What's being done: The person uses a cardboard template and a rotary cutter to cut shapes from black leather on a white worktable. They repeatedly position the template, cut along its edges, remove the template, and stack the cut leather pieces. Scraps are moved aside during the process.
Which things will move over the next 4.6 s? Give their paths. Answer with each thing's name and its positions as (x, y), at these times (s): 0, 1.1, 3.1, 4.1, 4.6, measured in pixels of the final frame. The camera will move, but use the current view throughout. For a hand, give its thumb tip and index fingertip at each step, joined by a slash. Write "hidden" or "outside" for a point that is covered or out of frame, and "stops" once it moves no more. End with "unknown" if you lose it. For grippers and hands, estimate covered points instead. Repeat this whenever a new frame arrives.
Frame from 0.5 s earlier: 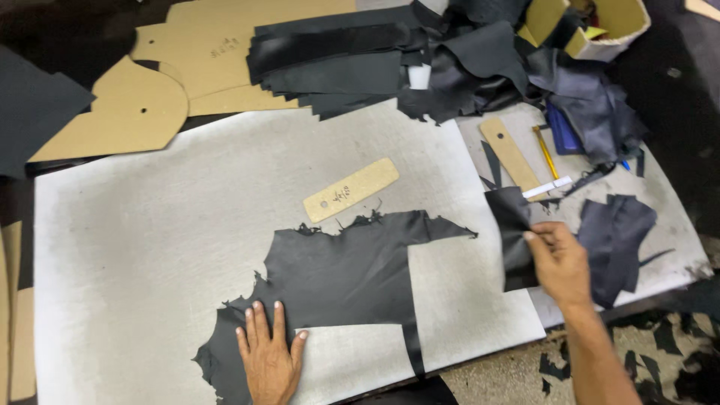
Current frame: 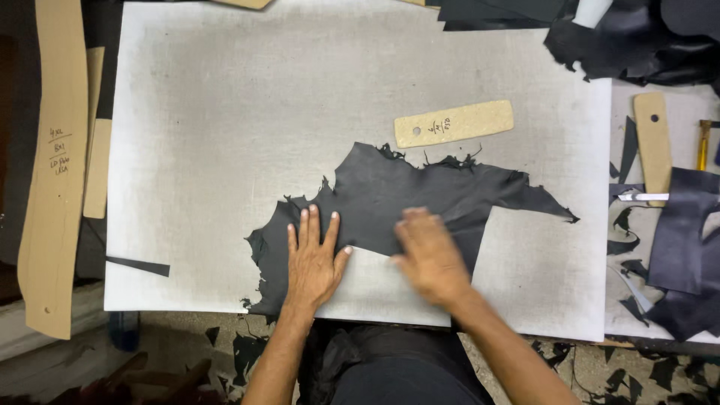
large ragged black leather piece: (388, 208) (372, 204) (501, 122) (407, 220) (401, 199)
left hand: (349, 247)/(329, 211) (305, 244)/(281, 212) (390, 121)/(368, 102) (250, 135)/(236, 125) (305, 230)/(287, 234)
right hand: (397, 260)/(405, 224) (409, 199)/(439, 171) outside unknown

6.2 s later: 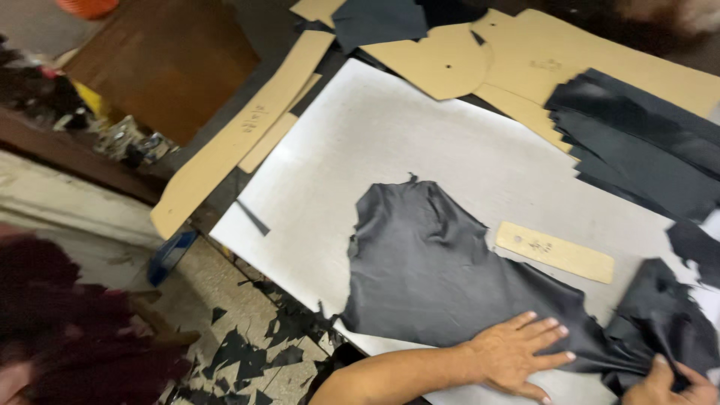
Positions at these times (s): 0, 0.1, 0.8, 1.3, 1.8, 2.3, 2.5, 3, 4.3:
large ragged black leather piece: (478, 292) (474, 284) (478, 297) (456, 288) (448, 267) outside outside outside hidden
left hand: (548, 403)/(573, 353) (530, 387)/(553, 341) (361, 260)/(353, 235) (360, 264)/(349, 251) (432, 306)/(440, 282) (503, 316)/(515, 282) (511, 326)/(519, 289) (499, 319)/(506, 286) unknown

